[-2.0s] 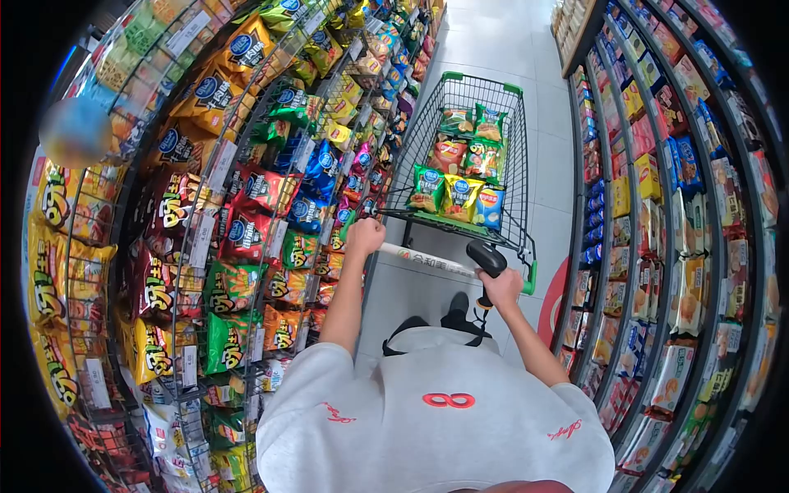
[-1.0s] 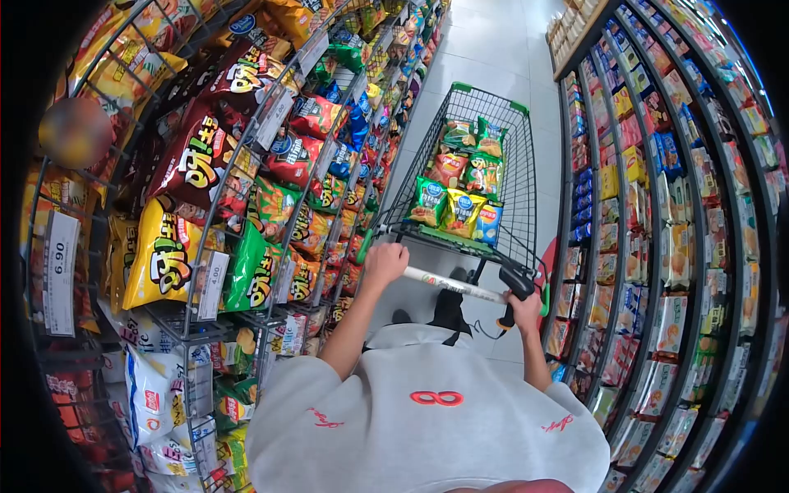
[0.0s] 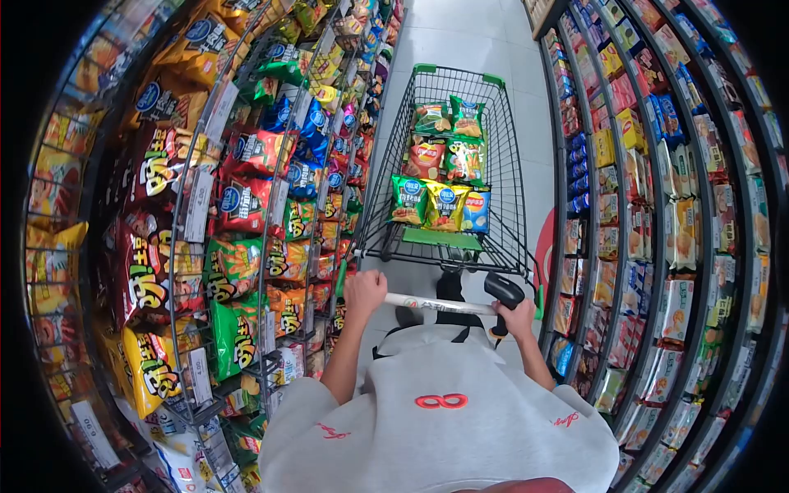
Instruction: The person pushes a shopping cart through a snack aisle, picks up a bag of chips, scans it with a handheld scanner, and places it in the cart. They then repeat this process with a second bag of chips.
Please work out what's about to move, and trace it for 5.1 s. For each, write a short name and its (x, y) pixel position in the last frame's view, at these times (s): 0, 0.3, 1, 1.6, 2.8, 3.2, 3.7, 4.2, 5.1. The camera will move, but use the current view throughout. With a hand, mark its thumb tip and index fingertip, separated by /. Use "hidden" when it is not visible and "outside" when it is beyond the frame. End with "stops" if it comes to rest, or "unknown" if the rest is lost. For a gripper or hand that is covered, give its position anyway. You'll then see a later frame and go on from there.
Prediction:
shopping cart with green trim: (446, 185) (453, 159) (458, 108) (453, 79) (451, 30) (455, 20) (455, 9) (452, 5) outside
black handheld barcode scanner: (504, 292) (519, 246) (533, 154) (522, 103) (497, 36) (500, 19) (499, 6) (497, 0) outside
left hand: (382, 274)/(375, 282) (398, 233)/(392, 242) (425, 155)/(418, 164) (418, 100)/(414, 111) (410, 25)/(406, 32) (421, 12)/(417, 18) (428, 1)/(423, 7) outside/(426, 3) outside
right hand: (495, 304)/(501, 301) (511, 257)/(516, 256) (531, 164)/(535, 166) (518, 110)/(522, 114) (492, 40)/(496, 44) (496, 23)/(499, 26) (496, 8)/(499, 12) (494, 2)/(497, 6) outside

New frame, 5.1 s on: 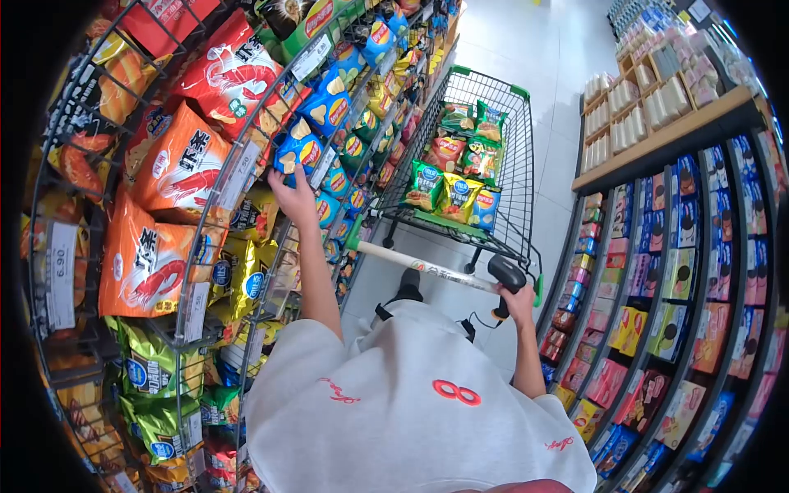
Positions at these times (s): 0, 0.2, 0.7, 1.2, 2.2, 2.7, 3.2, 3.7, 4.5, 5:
shopping cart with green trim: (461, 173) (460, 171) (463, 169) (473, 176) (473, 176) (473, 176) (473, 176) (473, 176) (475, 176) (467, 202)
black handheld barcode scanner: (507, 274) (501, 272) (498, 270) (505, 257) (490, 251) (510, 258) (514, 257) (510, 259) (522, 272) (517, 311)
blue Lay's chip bag: (297, 149) (299, 151) (348, 149) (374, 192) (398, 210) (455, 184) (487, 205) (476, 221) stops
left hand: (296, 165)/(276, 167) (286, 165)/(276, 166) (314, 164)/(308, 156) (366, 139)/(383, 139) (381, 165)/(395, 161) (442, 155)/(442, 155) (482, 191)/(470, 191) (462, 166)/(464, 167) (418, 217)/(412, 218) (412, 279)/(409, 266)
right hand: (500, 288)/(503, 283) (493, 285)/(497, 280) (491, 285)/(494, 279) (492, 271)/(492, 257) (480, 266)/(480, 259) (499, 264)/(498, 264) (502, 262)/(501, 261) (498, 269)/(497, 270) (513, 284)/(520, 281) (507, 328)/(515, 322)

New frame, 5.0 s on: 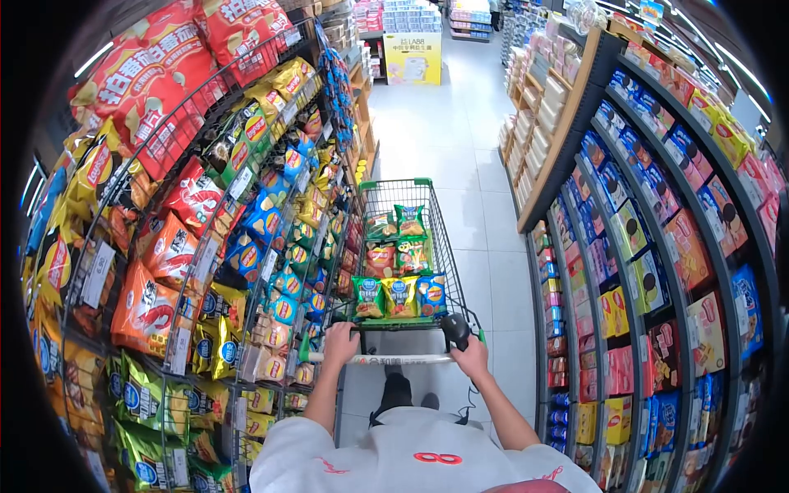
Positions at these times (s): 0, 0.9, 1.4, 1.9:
shopping cart with green trim: (401, 271) (388, 321) (376, 366) (377, 407)
black handheld barcode scanner: (456, 332) (446, 402) (442, 456) outside
left hand: (358, 336)/(353, 326) (344, 404)/(340, 397) (334, 454)/(330, 446) outside/(324, 492)
right hand: (453, 349)/(461, 342) (445, 418)/(450, 412) (439, 470)/(443, 467) outside

